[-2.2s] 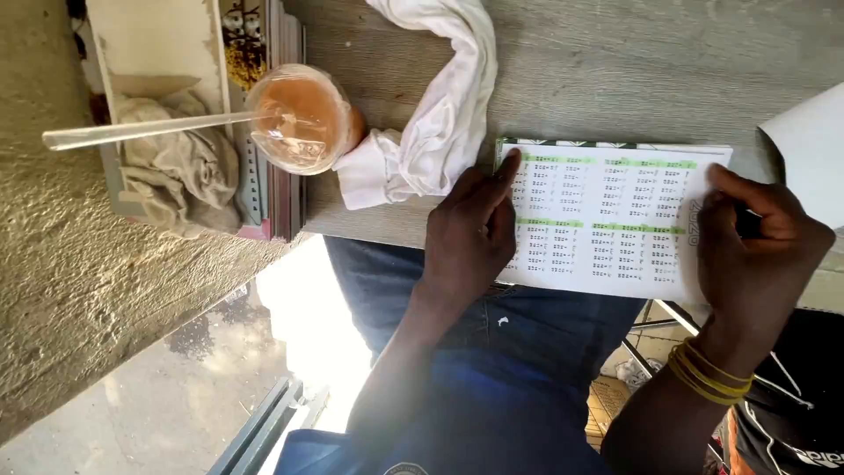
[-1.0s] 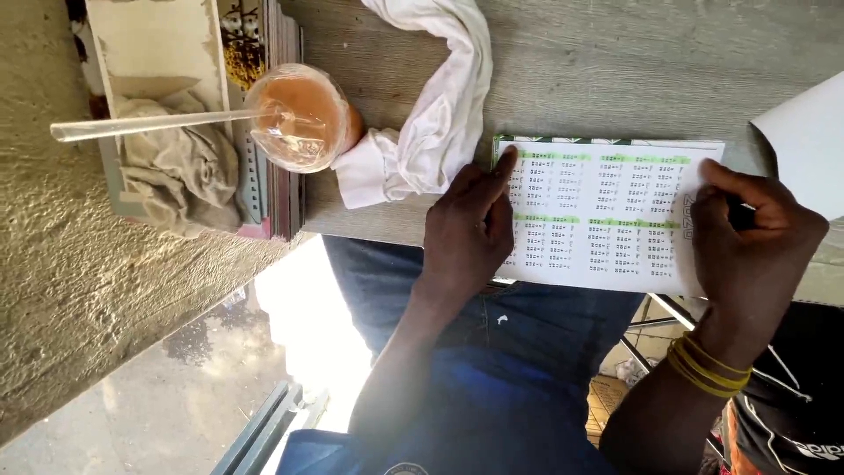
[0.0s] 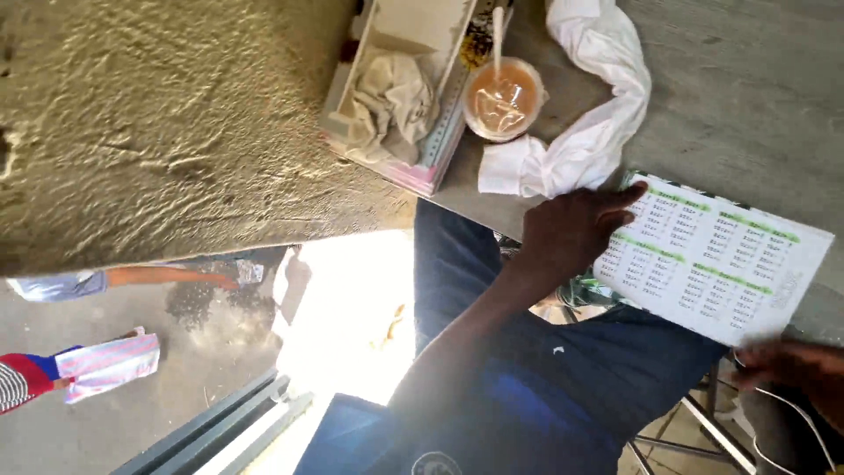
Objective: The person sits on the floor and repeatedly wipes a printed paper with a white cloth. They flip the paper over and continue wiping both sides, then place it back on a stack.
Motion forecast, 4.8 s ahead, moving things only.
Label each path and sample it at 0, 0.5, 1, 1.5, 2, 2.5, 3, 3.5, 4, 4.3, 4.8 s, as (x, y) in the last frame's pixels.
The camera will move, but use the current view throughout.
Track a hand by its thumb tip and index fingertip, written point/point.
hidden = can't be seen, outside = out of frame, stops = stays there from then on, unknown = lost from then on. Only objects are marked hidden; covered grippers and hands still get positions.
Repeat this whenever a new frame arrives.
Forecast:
white wiping cloth: (600, 125) (600, 125) (600, 125) (600, 125) (600, 125) (600, 125) (600, 125) (600, 125) (600, 125) (600, 125) (586, 102)
left hand: (628, 212)/(642, 187) (631, 217)/(643, 190) (631, 214)/(644, 188) (632, 213)/(643, 189) (633, 219)/(640, 184) (583, 286)/(579, 264) (494, 341)/(502, 332) (490, 365)/(498, 354) (461, 312)/(421, 275) (485, 320)/(485, 303) (591, 356)/(588, 352)
right hand: (765, 354)/(741, 357) (630, 324)/(611, 269) (520, 355)/(509, 322) (524, 354)/(509, 330) (518, 362)/(503, 336) (526, 370)/(519, 340) (534, 353)/(526, 325) (597, 360)/(591, 344) (560, 368)/(552, 356) (543, 353)/(538, 339) (578, 129)/(577, 108)

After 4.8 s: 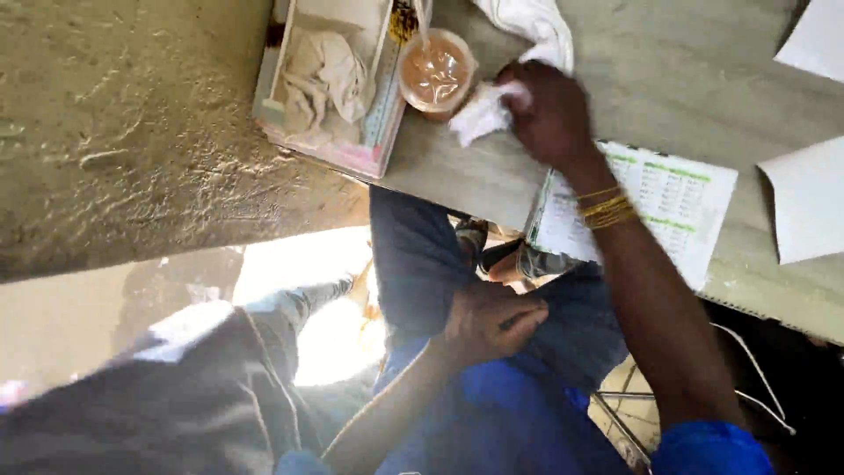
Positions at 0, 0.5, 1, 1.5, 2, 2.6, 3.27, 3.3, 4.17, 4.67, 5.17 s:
white wiping cloth: (514, 73) (767, 159) (768, 196) (766, 223) (758, 238) (713, 292) (662, 267) (656, 265) (602, 298) (598, 291) (742, 377)
left hand: (544, 308)/(541, 306) (625, 172)/(624, 116) (630, 180)/(611, 111) (645, 193)/(618, 118) (644, 196)/(622, 122) (635, 190)/(621, 122) (635, 183)/(621, 119) (635, 182)/(621, 120) (657, 259)/(710, 189) (738, 273)/(736, 193) (742, 286)/(754, 204)
right hand: (509, 97)/(505, 76) (805, 133)/(810, 112) (687, 159)/(686, 151) (704, 243)/(706, 245) (709, 266)/(704, 259) (643, 258)/(660, 250) (656, 244)/(660, 238) (635, 246)/(638, 235) (602, 255)/(609, 206) (538, 241)/(531, 233) outside

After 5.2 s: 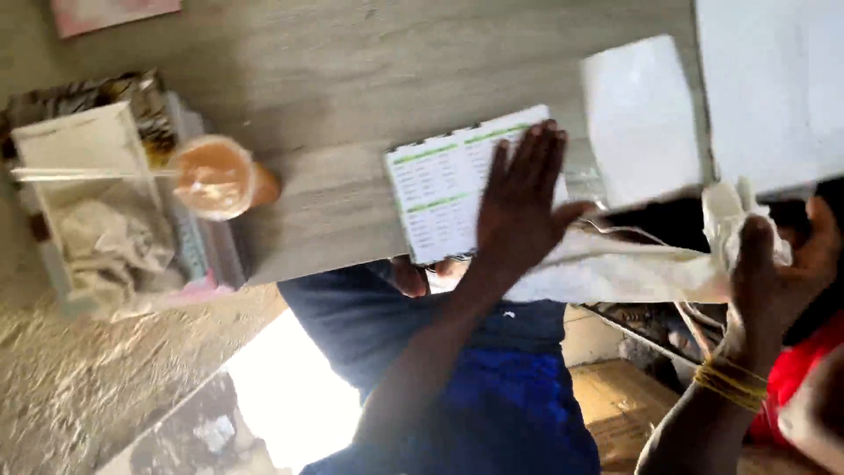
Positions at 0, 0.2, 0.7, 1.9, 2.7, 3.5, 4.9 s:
white wiping cloth: (659, 264) (618, 287) (578, 301) (536, 248) (543, 197) (533, 224) (504, 161)
left hand: (594, 208)/(560, 137) (596, 208)/(561, 138) (576, 283)/(570, 249) (484, 187)/(439, 132) (433, 189)/(405, 137) (358, 268)/(361, 282) (580, 232)/(547, 206)
right hand: (751, 221)/(805, 203) (696, 270)/(723, 260) (562, 334)/(545, 321) (520, 177)/(534, 167) (505, 130)/(516, 131) (503, 125)/(524, 128) (409, 226)/(402, 210)

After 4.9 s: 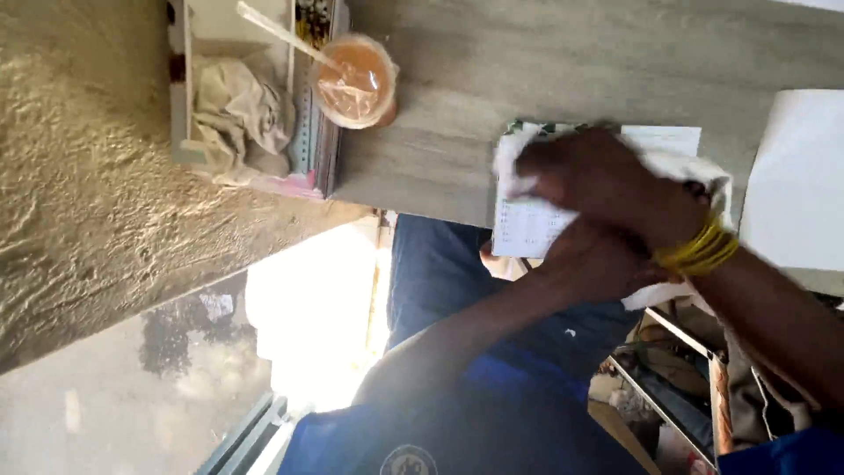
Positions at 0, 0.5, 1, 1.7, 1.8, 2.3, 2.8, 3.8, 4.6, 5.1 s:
white wiping cloth: (646, 178) (716, 194) (751, 230) (608, 279) (612, 276) (629, 234) (666, 248) (690, 189) (683, 252) (642, 253)
printed calendar sheet with green stripes: (587, 195) (586, 200) (599, 199) (594, 198) (602, 197) (592, 193) (597, 189) (606, 189) stops
left hand: (685, 281)/(653, 240) (646, 281)/(639, 259) (567, 184)/(552, 121) (566, 184)/(556, 122) (567, 184)/(556, 122) (571, 191)/(563, 127) (564, 186)/(562, 126) (574, 187)/(566, 123) stops
right hand: (511, 205)/(510, 187) (567, 150)/(579, 144) (666, 159)/(688, 177) (597, 258)/(617, 270) (600, 256)/(615, 267) (647, 174)/(666, 187) (682, 184)/(704, 207) (698, 128)/(720, 161) (678, 245)/(695, 267) (614, 241)/(631, 252)

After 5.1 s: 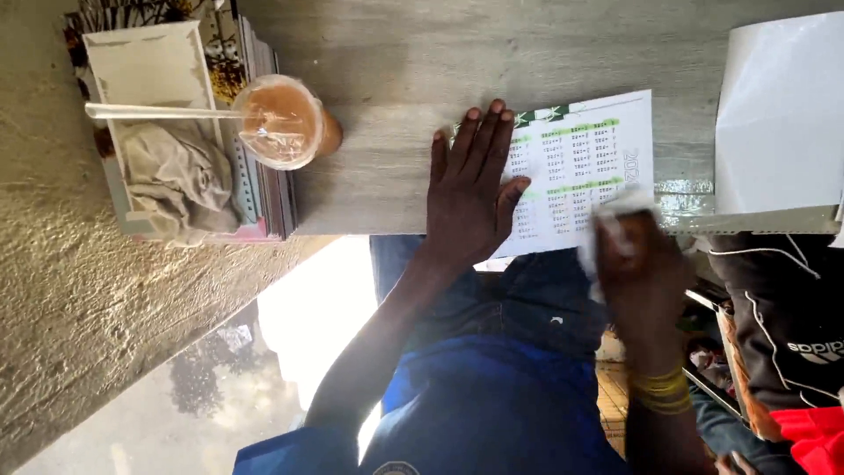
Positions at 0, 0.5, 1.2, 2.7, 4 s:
white wiping cloth: (613, 231) (602, 253) (529, 244) (558, 367) (353, 54)
printed calendar sheet with green stripes: (562, 177) (556, 177) (553, 179) (555, 239) hidden
left hand: (525, 177)/(507, 116) (512, 180)/(492, 107) (658, 240)/(640, 159) (548, 356)/(563, 348) (406, 158)/(422, 98)
right hand: (583, 223)/(603, 231) (588, 225)/(610, 231) (472, 239)/(489, 227) (675, 295)/(672, 256) unknown

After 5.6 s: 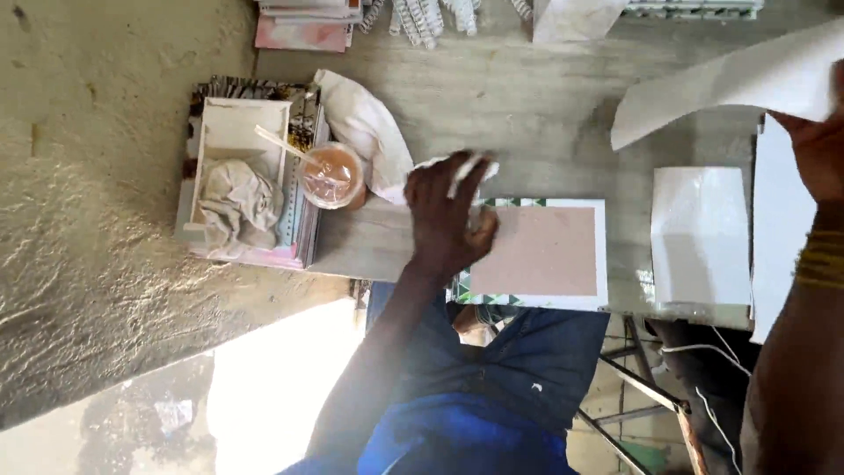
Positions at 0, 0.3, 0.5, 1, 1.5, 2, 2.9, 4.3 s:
printed calendar sheet with green stripes: (738, 82) (697, 167) (674, 213) (624, 221) (551, 317) (536, 261) (539, 252) (542, 251)
left hand: (485, 206)/(484, 154) (556, 199)/(552, 191) (530, 214)/(538, 217) (521, 209)/(518, 206) (463, 285)/(459, 281) (466, 230)/(474, 212) (470, 217)/(474, 196) (466, 222)/(473, 192)
right hand: (809, 104)/(773, 112) (819, 172)/(827, 138) (826, 211)/(786, 178) (742, 218)/(734, 220) (646, 301)/(650, 292) (604, 233)/(598, 217) (603, 221)/(599, 201) (603, 220)/(596, 200)

